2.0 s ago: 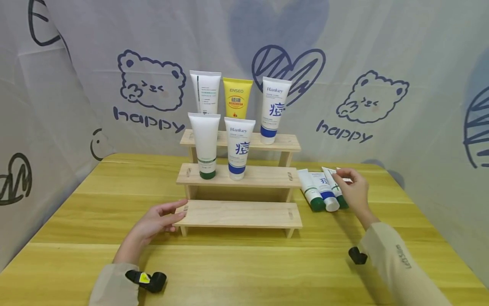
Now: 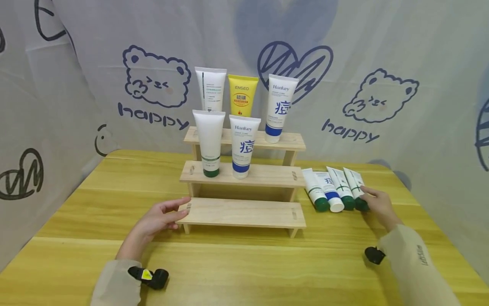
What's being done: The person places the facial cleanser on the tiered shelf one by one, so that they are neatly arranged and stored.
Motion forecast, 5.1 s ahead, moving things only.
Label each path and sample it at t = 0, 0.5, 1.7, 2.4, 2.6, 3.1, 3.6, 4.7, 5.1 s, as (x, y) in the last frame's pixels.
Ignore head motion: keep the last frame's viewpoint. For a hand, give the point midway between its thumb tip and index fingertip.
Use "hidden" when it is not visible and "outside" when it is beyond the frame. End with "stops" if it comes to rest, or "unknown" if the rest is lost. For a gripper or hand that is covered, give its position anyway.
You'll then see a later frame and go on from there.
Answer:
white tube with green cap and green cross: (355, 186) (364, 185) (375, 173) (361, 166) (354, 165) (345, 159) (328, 150) (288, 141) (275, 146)
right hand: (353, 188) (354, 184) (359, 169) (354, 166) (347, 165) (339, 161) (321, 154) (279, 149) (269, 156)

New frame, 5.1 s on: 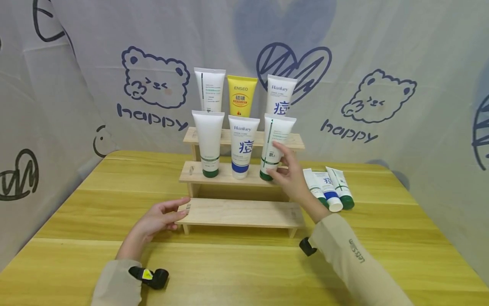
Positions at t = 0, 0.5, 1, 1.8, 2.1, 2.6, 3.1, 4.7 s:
right hand: (268, 156) (269, 157) (277, 163) (309, 169) (316, 171) (330, 174) (337, 179) (338, 182)

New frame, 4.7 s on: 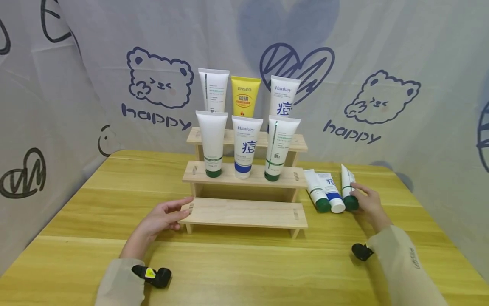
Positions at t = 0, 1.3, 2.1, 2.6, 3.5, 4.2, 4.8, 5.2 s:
white tube with green cap and green cross: (348, 187) (362, 181) (352, 179) (342, 175) (298, 174) (257, 178) (229, 178) (214, 182)
right hand: (340, 183) (351, 176) (341, 178) (332, 178) (289, 180) (251, 183) (224, 185) (211, 190)

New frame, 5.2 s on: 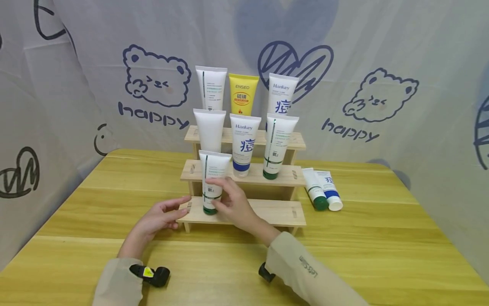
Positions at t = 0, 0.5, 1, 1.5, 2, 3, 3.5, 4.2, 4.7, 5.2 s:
right hand: (209, 189) (204, 194) (209, 200) (224, 198) (245, 195) (295, 198) (312, 195) (325, 184) (327, 185) (323, 187)

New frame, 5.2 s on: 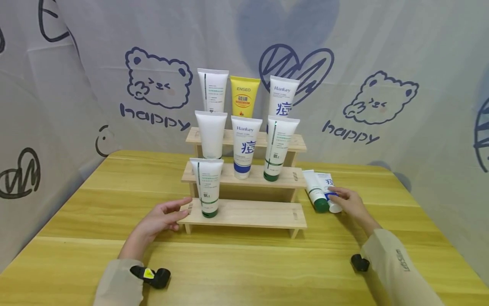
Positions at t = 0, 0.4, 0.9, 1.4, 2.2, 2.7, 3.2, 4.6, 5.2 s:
white and blue Hankey tube: (327, 190) (328, 190) (330, 192) (338, 189) (352, 181) (352, 178) (351, 174) (313, 173) (274, 174)
right hand: (324, 189) (325, 190) (328, 189) (337, 188) (340, 179) (342, 177) (344, 175) (302, 179) (266, 181)

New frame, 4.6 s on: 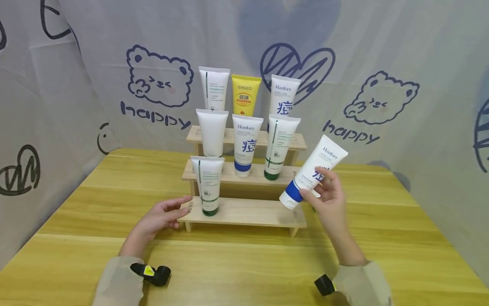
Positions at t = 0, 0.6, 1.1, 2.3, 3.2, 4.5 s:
white and blue Hankey tube: (313, 172) (274, 173) (245, 182) (242, 185) stops
right hand: (303, 178) (266, 180) (241, 190) (251, 202) (304, 194) (308, 185)

